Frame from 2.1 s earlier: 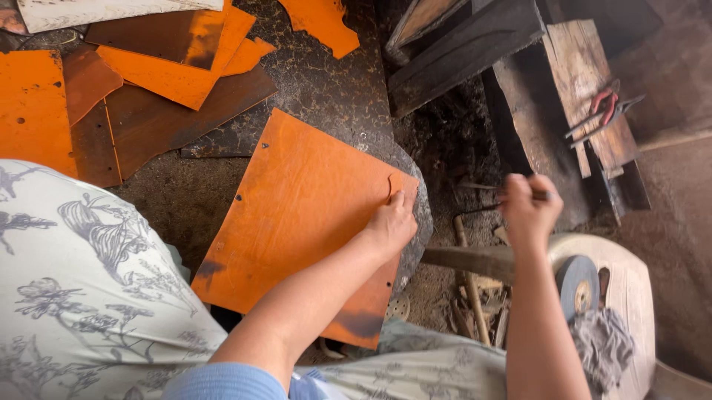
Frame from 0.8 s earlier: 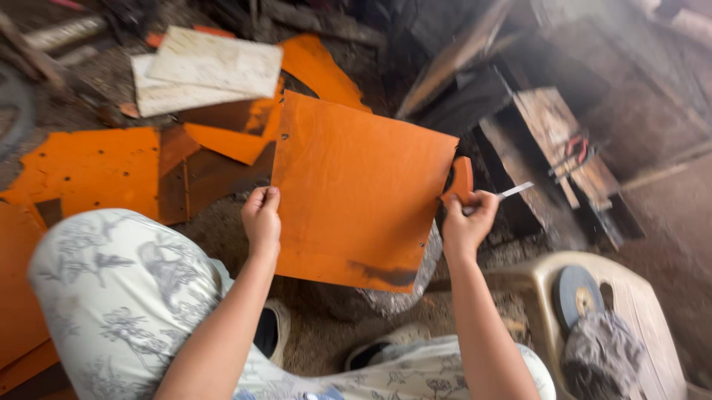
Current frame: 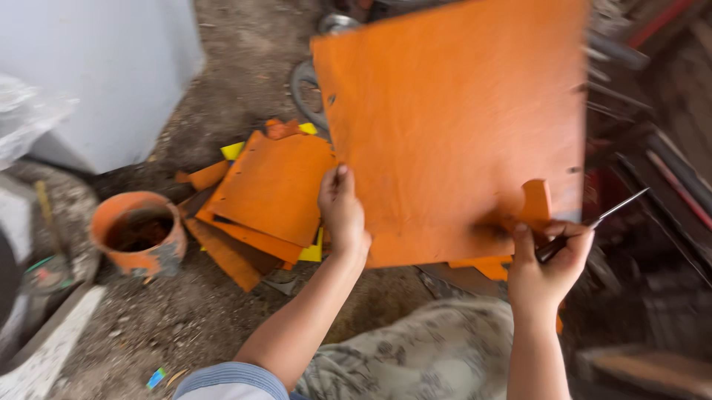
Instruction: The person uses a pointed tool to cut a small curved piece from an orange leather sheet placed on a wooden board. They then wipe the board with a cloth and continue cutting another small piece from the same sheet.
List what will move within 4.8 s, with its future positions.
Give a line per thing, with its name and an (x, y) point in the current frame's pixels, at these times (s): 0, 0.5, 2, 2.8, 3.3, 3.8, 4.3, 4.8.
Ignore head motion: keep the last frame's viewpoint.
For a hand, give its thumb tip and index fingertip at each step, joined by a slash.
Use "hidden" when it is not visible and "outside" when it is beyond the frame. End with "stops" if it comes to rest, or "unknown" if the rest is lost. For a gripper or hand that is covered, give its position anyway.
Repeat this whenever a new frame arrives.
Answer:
orange sheet with dark stain and edge holes: (456, 128) (243, 161) (70, 252) stops
glossy orange rectangular sheet: (294, 165) (294, 165) (298, 107) (445, 218) (490, 265) (458, 263) stops
small curved orange template piece: (534, 209) (495, 181) (355, 186) (589, 395) (555, 345) (519, 324) stops
pointed awl with dark handle: (587, 228) (534, 196) (400, 211) (606, 392) (560, 339) (529, 292) (501, 295) (387, 187)
left hand: (344, 169)/(354, 175) (279, 196)/(254, 205) (296, 166)/(295, 165) (338, 250)/(346, 239) (391, 270)/(365, 234) (373, 235)/(368, 217) (515, 304)/(514, 303) (400, 208)/(393, 202)
right hand: (520, 221)/(548, 233) (496, 206)/(517, 199) (368, 224)/(378, 223) (540, 363)/(562, 375) (527, 330)/(535, 330) (498, 297)/(512, 293) (564, 387)/(630, 376) outside

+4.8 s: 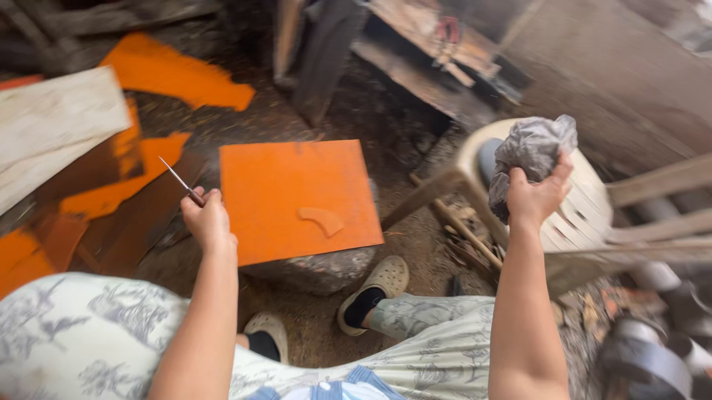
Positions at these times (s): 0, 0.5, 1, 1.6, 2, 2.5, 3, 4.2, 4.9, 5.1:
small curved orange template piece: (323, 219) (309, 220) (296, 221) (200, 196) (194, 186) (196, 187) (191, 180) (195, 202) (164, 217) (168, 213)
pointed awl with dark handle: (186, 186) (192, 227) (304, 202) hidden hidden hidden hidden hidden (189, 201) (200, 201)
crumpled grey cloth: (532, 161) (227, 206) (341, 188) (271, 228) (291, 164) (256, 171) (319, 115) (350, 222) (288, 234) (313, 213)
left hand: (215, 193)/(207, 193) (207, 223)/(187, 226) (319, 225)/(296, 210) (233, 214)/(196, 203) (226, 217)/(204, 198) (224, 219)/(208, 199) (221, 217)/(202, 199) (215, 220)/(197, 203) (204, 230)/(180, 217) (207, 228)/(186, 213)
right hand: (515, 171)/(558, 149) (275, 207)/(281, 166) (388, 207)/(411, 179) (268, 256)/(266, 223) (307, 176)/(305, 156) (259, 191)/(260, 163) (342, 141)/(346, 121) (364, 234)/(367, 211) (307, 251)/(304, 222) (339, 234)/(339, 209)

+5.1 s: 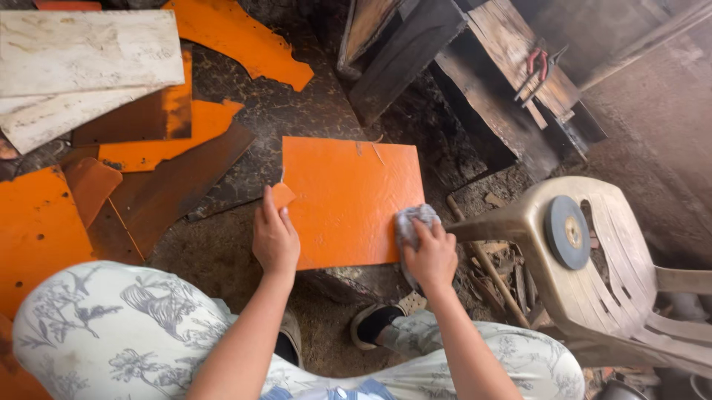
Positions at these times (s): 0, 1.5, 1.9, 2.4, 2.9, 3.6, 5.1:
small curved orange template piece: (281, 197) (289, 198) (277, 195) (189, 202) (255, 228) (244, 225) (255, 225)
pointed awl with dark handle: (281, 181) (289, 181) (276, 178) (176, 186) (252, 211) (241, 206) (255, 207)
crumpled grey cloth: (416, 236) (390, 221) (435, 243) (332, 227) (302, 232) (304, 155) (409, 240)
left hand: (280, 209)/(265, 189) (290, 209)/(276, 187) (277, 206)/(261, 189) (201, 207)/(182, 202) (258, 226)/(247, 228) (254, 226)/(231, 222) (267, 227)/(248, 224)
right hand: (400, 248)/(407, 225) (376, 237)/(372, 208) (424, 248)/(433, 225) (327, 237)/(321, 207) (298, 255)/(276, 237) (287, 152)/(279, 129) (391, 248)/(400, 222)

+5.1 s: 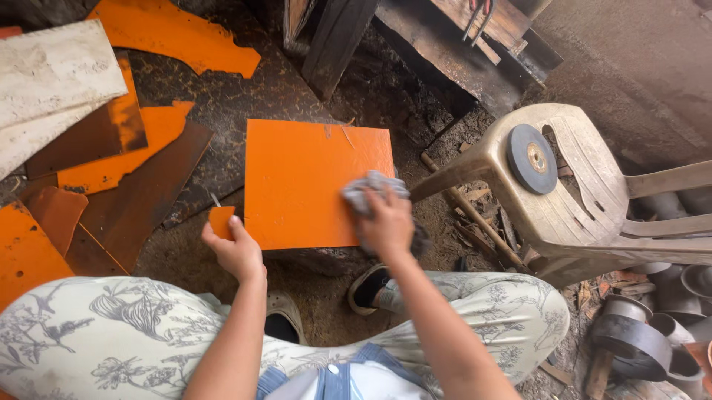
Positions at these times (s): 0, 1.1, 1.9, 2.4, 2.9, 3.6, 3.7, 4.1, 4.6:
small curved orange template piece: (221, 221) (228, 212) (198, 228) (202, 219) (207, 214) (203, 208) (198, 204) (291, 176) (341, 212)
pointed awl with dark handle: (217, 203) (220, 194) (190, 207) (194, 199) (201, 195) (200, 192) (193, 186) (225, 195) (265, 207)
crumpled grey cloth: (378, 206) (326, 154) (306, 159) (281, 139) (354, 197) (396, 217) (442, 192) (536, 200) (536, 200)
left hand: (233, 221)/(214, 222) (236, 210)/(212, 210) (210, 222)/(183, 223) (212, 220)/(185, 218) (215, 216)/(195, 216) (210, 203)/(197, 206) (212, 200)/(193, 199) (301, 185)/(279, 170) (279, 212)/(270, 211)
right hand: (362, 218)/(366, 190) (296, 151)/(291, 127) (283, 165)/(272, 138) (253, 141)/(245, 116) (331, 206)/(331, 177) (397, 237)/(398, 211) (442, 214)/(446, 190) (431, 200)/(444, 178) (354, 202)/(352, 207)

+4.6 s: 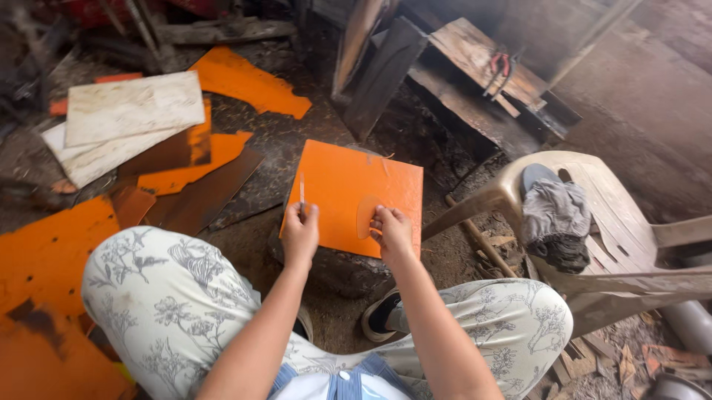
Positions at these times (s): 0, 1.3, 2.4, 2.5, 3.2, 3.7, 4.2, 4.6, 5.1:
glossy orange rectangular sheet: (354, 200) (354, 200) (354, 200) (354, 200) (354, 200) (354, 200) (354, 200) (364, 182) (356, 175)
small curved orange template piece: (366, 217) (318, 201) (326, 215) (326, 215) (326, 215) (323, 213) (321, 212) (321, 212) (314, 211)
pointed awl with dark handle: (301, 202) (334, 196) (376, 189) (372, 201) (339, 210) (338, 213) (408, 196) (434, 190) (426, 175)
left hand: (313, 207)/(306, 207) (329, 198)/(314, 192) (299, 214)/(306, 206) (299, 218)/(297, 211) (314, 233)/(314, 208) (314, 232)/(313, 209) (307, 227)/(302, 200) (306, 233)/(301, 195) (307, 215)/(300, 186)
right hand: (378, 206)/(376, 211) (335, 220)/(336, 202) (377, 209)/(377, 199) (370, 214)/(370, 211) (332, 230)/(337, 213) (329, 230)/(333, 214) (395, 200)/(405, 196) (420, 210)/(429, 208) (414, 184)/(421, 195)

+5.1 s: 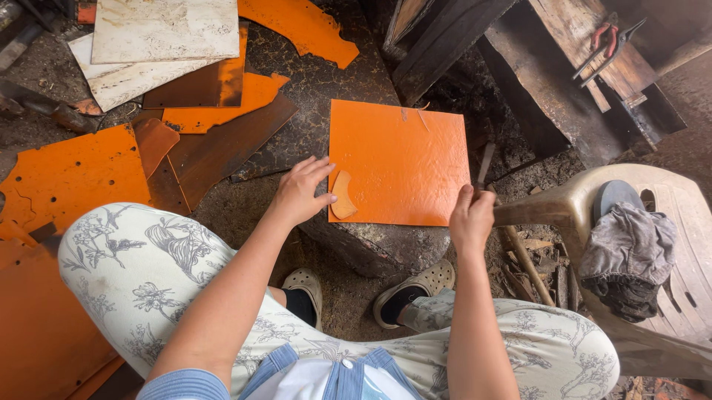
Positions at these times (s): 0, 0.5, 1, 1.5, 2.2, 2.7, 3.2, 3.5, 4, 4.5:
pointed awl with dark handle: (482, 178) (409, 190) (378, 170) (367, 168) (364, 164) (373, 185) (368, 204) (370, 209) (378, 221) (371, 235)
left hand: (334, 199)/(331, 165) (342, 217)/(343, 183) (340, 219)/(342, 186) (339, 219)/(339, 189) (336, 219)/(332, 193) (337, 225)/(336, 198) stops
right hand: (465, 186)/(469, 200) (399, 208)/(405, 187) (383, 154)/(381, 169) (371, 153)/(374, 170) (363, 153)/(370, 164) (374, 175)/(377, 189) (369, 194)/(372, 209) (369, 197)/(373, 211) (379, 210)/(382, 224) (372, 226)/(376, 242)

